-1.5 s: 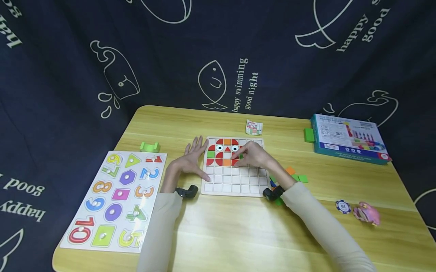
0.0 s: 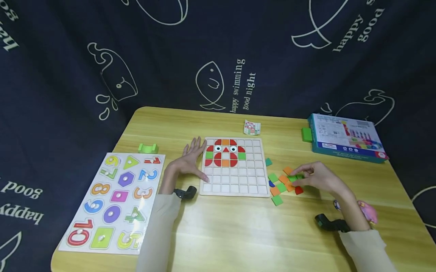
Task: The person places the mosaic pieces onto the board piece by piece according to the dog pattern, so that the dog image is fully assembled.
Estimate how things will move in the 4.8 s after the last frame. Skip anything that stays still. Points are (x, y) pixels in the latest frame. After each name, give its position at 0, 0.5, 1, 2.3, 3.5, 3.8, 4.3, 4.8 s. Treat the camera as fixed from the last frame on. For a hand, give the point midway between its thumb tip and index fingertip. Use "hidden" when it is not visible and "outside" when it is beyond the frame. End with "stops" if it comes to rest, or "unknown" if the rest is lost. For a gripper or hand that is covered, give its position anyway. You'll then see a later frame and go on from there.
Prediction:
red quarter-circle tile: (298, 190) (297, 191) (293, 191) (242, 162) stops
right hand: (296, 180) (304, 192) (299, 193) (247, 164) (250, 163) (274, 165) (295, 173) (307, 179)

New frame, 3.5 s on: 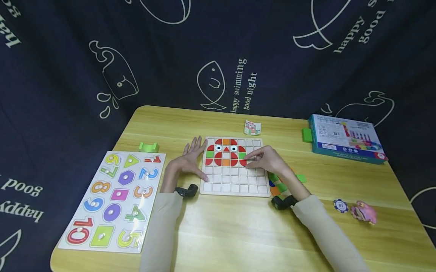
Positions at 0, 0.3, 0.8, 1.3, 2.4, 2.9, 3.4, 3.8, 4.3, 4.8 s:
green square tile: (301, 178) (301, 178) (302, 177) (302, 177) (284, 162) (227, 169) stops
right hand: (250, 163) (275, 165) (295, 173) (307, 179) (290, 165) (233, 171) (231, 171) (239, 168) (290, 170) (284, 165)

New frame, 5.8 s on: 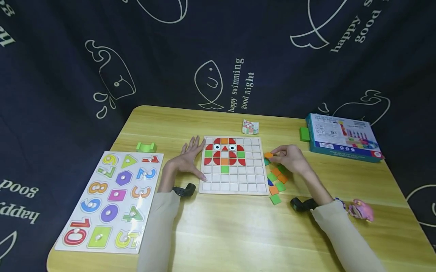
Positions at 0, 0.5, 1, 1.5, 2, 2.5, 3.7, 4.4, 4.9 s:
orange square tile: (268, 155) (236, 169) stops
orange square tile: (282, 178) (282, 178) (282, 178) (283, 179) (283, 179) (285, 176) (243, 169) stops
right hand: (273, 158) (240, 170) (237, 171) (276, 169) (289, 180) (290, 178) (247, 170) (250, 167) (279, 170)

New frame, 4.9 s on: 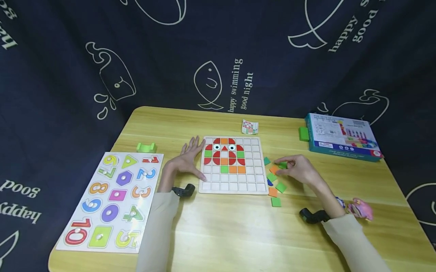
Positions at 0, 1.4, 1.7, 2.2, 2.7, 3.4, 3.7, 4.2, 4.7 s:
green square tile: (272, 177) (226, 177) stops
green square tile: (283, 165) (283, 165) (283, 165) (283, 165) (283, 165) (284, 163) (284, 166) (282, 165) (227, 186)
right hand: (279, 169) (230, 179) (229, 179) (227, 178) (245, 170) (291, 165) (291, 167) (287, 167) (234, 188)

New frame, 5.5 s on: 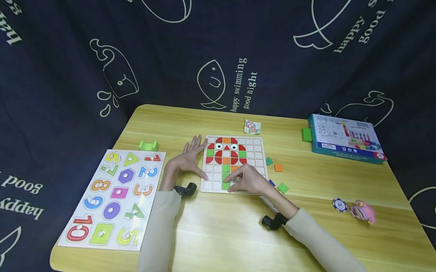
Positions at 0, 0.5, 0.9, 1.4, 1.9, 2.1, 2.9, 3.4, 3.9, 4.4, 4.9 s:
orange square tile: (279, 168) (278, 167) (278, 166) (275, 167) (238, 178) (237, 177) stops
orange square tile: (275, 192) (275, 192) (275, 192) (275, 192) (275, 192) (275, 192) (275, 192) (275, 192) (275, 193) (280, 185) (281, 184)
green square tile: (283, 188) (283, 188) (283, 188) (283, 188) (283, 188) (283, 188) (283, 188) (283, 188) (283, 188) (286, 185) (289, 183)
right hand: (229, 188) (270, 166) (284, 167) (280, 170) (245, 181) (243, 180) (240, 179) (280, 184) (280, 194) (284, 184) (288, 186)

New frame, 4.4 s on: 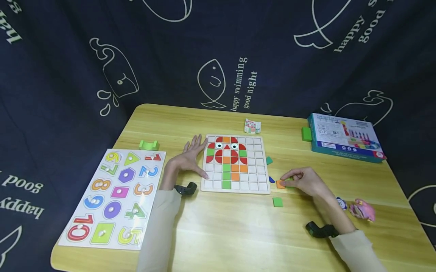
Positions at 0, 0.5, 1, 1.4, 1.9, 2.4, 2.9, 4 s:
orange square tile: (280, 184) (281, 183) (269, 178) (245, 178) stops
right hand: (285, 183) (288, 185) (276, 180) (252, 181) (249, 179) (249, 179) (248, 178) (292, 184)

